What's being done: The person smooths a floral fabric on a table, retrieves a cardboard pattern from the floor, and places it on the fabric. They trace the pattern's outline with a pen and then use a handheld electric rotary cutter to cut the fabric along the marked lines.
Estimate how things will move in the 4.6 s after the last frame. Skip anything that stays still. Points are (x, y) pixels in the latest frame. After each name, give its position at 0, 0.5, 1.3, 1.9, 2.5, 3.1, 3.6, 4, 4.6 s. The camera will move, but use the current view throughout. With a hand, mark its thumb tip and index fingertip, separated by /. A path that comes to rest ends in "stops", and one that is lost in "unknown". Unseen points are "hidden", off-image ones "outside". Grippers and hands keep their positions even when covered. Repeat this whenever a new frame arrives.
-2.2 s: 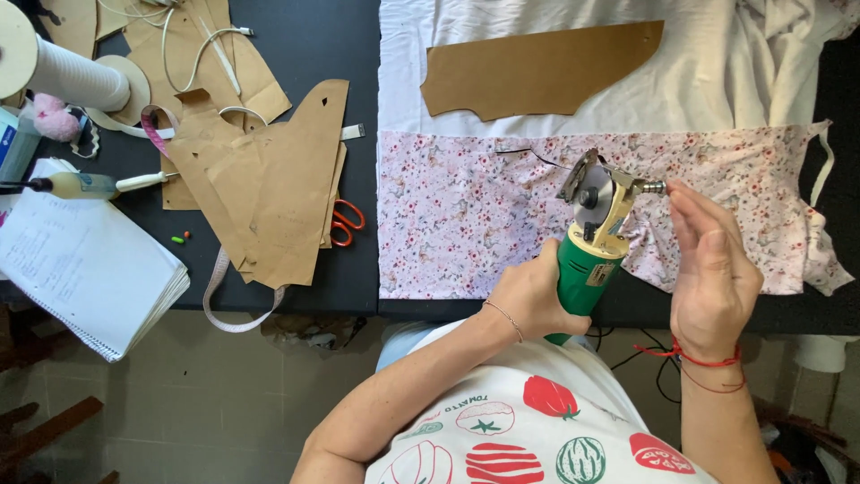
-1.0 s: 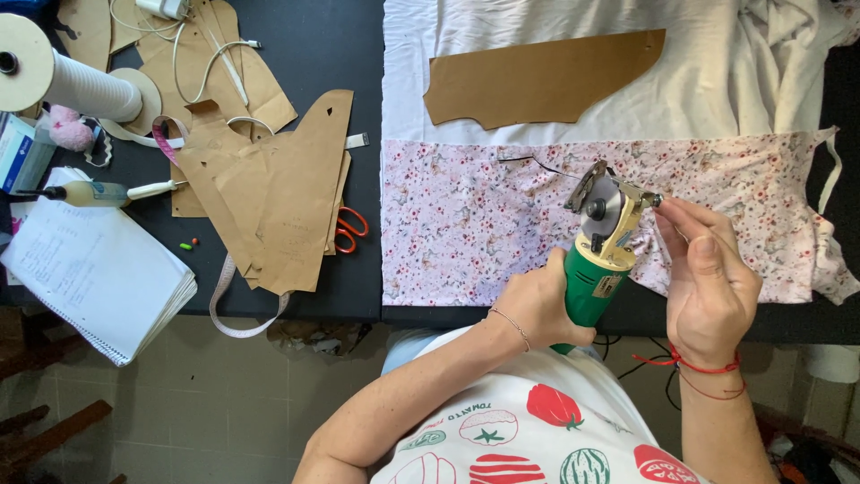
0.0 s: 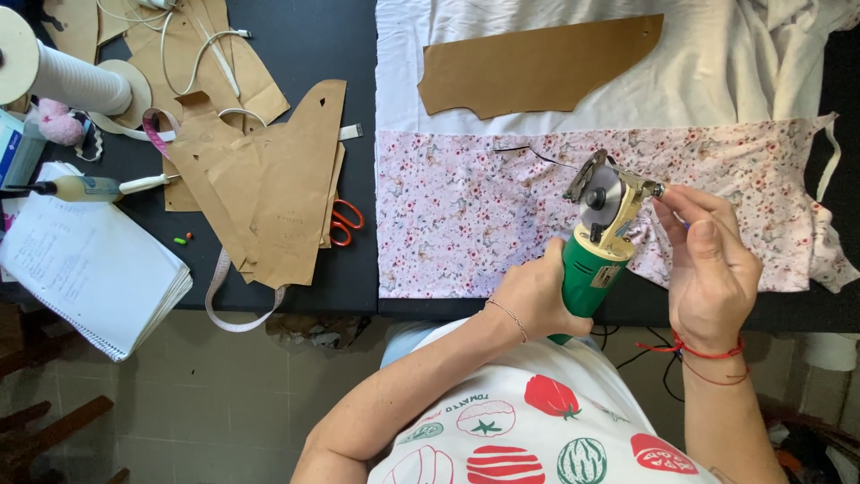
green electric rotary cutter: (594, 258) (593, 258) (561, 253) (604, 318) (572, 305) (517, 293) (500, 308) (483, 321) (466, 300)
large pink floral fabric: (591, 208) (591, 208) (591, 208) (556, 206) (553, 207) (548, 208) (535, 210) (532, 208) (526, 205)
left hand: (589, 325)/(562, 263) (588, 324)/(561, 263) (571, 331)/(539, 268) (371, 300)/(368, 297) (381, 307)/(380, 308) (379, 308)/(378, 308) (367, 311)/(370, 315) (382, 322)/(388, 313) (374, 322)/(390, 315)
right hand: (701, 223)/(673, 202) (702, 223)/(674, 201) (547, 288)/(560, 266) (624, 356)/(623, 311) (587, 338)/(582, 293) (532, 326)/(523, 276) (510, 340)/(511, 296) (476, 360)/(493, 311) (472, 332)/(482, 295)

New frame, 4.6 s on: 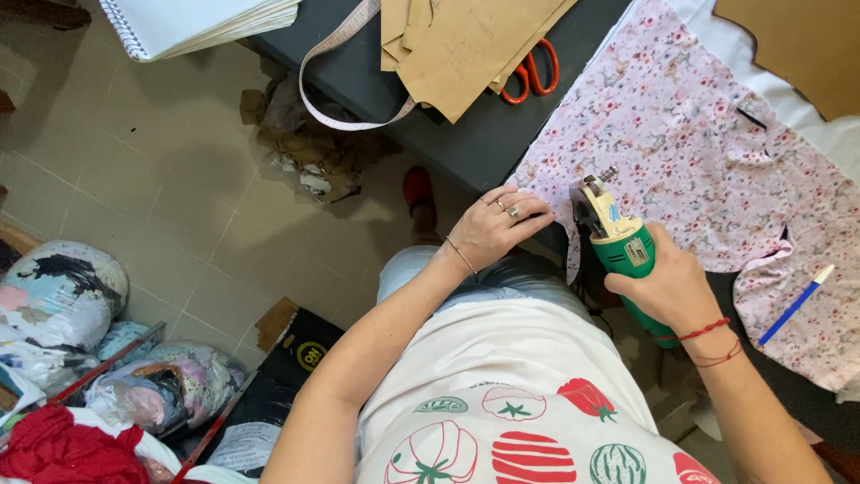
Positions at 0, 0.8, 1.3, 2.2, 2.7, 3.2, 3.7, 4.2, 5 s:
green electric rotary cutter: (622, 247) (596, 235) (537, 235) (524, 206) (541, 176) (589, 151) (623, 119) (586, 119) (595, 154)
large pink floral fabric: (726, 188) (725, 180) (706, 173) stops
narrow floral fabric scrap strip: (567, 235) (526, 182) (513, 188) (507, 141) (508, 132) (514, 124) (518, 108) (520, 57) outside
left hand: (530, 213)/(551, 216) (499, 191)/(518, 191) (486, 176)/(500, 182) (516, 111)/(510, 119) (515, 97)/(515, 112) (502, 103)/(506, 113) (498, 91)/(503, 106) (510, 24)/(524, 20) outside
right hand: (612, 281)/(641, 251) (590, 273)/(609, 237) (498, 243)/(547, 245) (498, 178)/(524, 221) (528, 139)/(539, 196) (566, 116)/(592, 168) (592, 112)/(628, 139) (567, 81)/(589, 140) (569, 133)/(593, 159)

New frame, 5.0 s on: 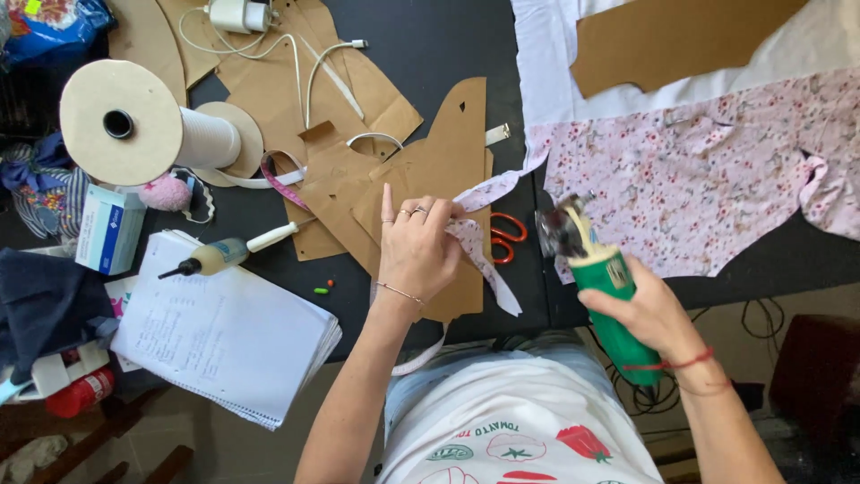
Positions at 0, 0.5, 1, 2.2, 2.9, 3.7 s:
green electric rotary cutter: (601, 277) (849, 149) (801, 99) (686, 103) (660, 82) (667, 117)
left hand: (450, 241)/(458, 217) (766, 271)/(779, 248) (753, 238)/(741, 207) (669, 185)/(665, 165) (665, 191)/(658, 162) (677, 184)/(670, 174)
right hand: (572, 291)/(601, 268) (832, 181)/(849, 135) (832, 128)/(803, 88) (710, 132)/(684, 87) (701, 96)/(658, 65) (696, 145)/(664, 102)

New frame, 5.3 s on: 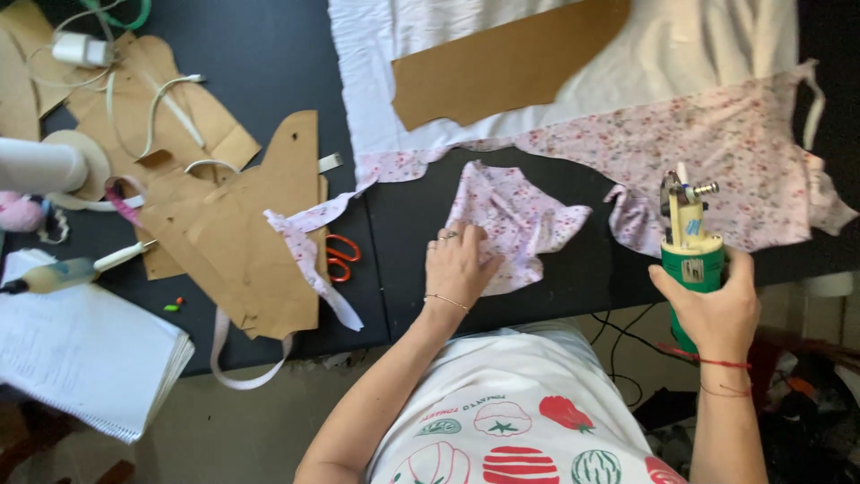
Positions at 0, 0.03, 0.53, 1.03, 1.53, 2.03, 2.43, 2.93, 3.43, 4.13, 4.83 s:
green electric rotary cutter: (692, 262) (707, 258) outside hidden hidden hidden hidden hidden hidden hidden hidden
floral fabric sleeve-shaped piece: (511, 226) (509, 226) (490, 227) (496, 230) (451, 232) (452, 240) (482, 224) (474, 238) (432, 239) (493, 265) (486, 236)
blue pen with white cap: (688, 208) (688, 208) (688, 208) (688, 208) (685, 206) (696, 175) (614, 186) (412, 187) (504, 260) (522, 274) (569, 281)
left hand: (499, 257)/(476, 241) (500, 254)/(480, 238) (448, 241)/(444, 245) (451, 251)/(439, 252) (366, 258)/(336, 259) (353, 239)/(351, 252) (513, 250)/(489, 231) (436, 290)/(426, 296) (380, 287)/(332, 265) (465, 274)/(468, 254) (511, 177)/(513, 160)
right hand: (658, 270)/(714, 253) (671, 267)/(731, 251) (850, 208)/outside (836, 185)/(841, 204) (676, 195)/(700, 204) (690, 186)/(685, 175) (616, 195)/(600, 187) (409, 189)/(392, 200) (496, 268)/(482, 259) (515, 281)/(496, 274) (555, 294)/(541, 293)

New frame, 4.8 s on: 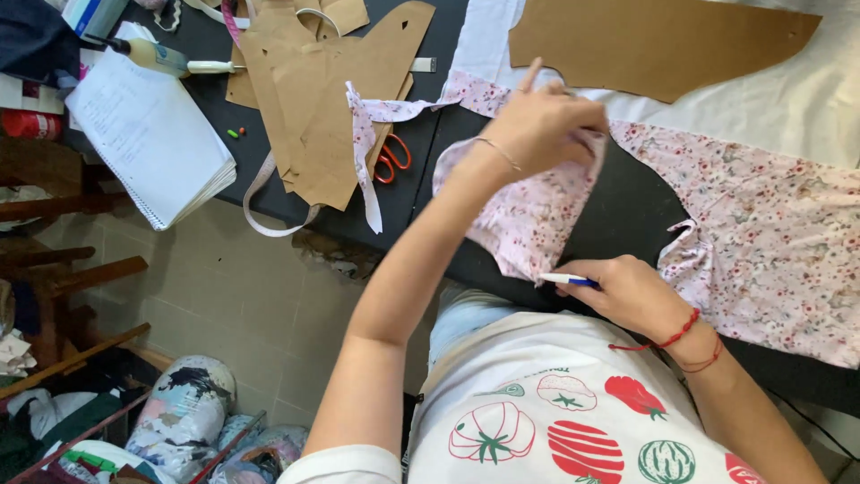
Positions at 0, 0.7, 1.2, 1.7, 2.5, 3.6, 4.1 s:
floral fabric sleeve-shaped piece: (527, 208) (516, 178) stops
narrow floral fabric scrap strip: (363, 117) (363, 117) (363, 117) (371, 95) (423, 54) stops
blue pen with white cap: (583, 281) (593, 215) (454, 160) (389, 100) (433, 172) (540, 220) (550, 224)
stack of brown cardboard patterns: (322, 101) (322, 101) (322, 101) (268, 66) (243, 82) stops
thin roll of masking tape: hidden hidden hidden hidden (342, 178) (441, 272) (447, 272)
left hand: (582, 154)/(594, 138) (473, 237)/(475, 227) (301, 162)/(222, 133) (226, 120)/(198, 96) (307, 189)/(310, 192) (404, 278)/(406, 285) (408, 281)/(403, 285)
right hand: (563, 288)/(551, 282) (545, 206)/(571, 204) (400, 159)/(401, 138) (342, 106)/(352, 105) (361, 131)/(351, 141) (402, 231)/(416, 261) (410, 227)/(429, 263)

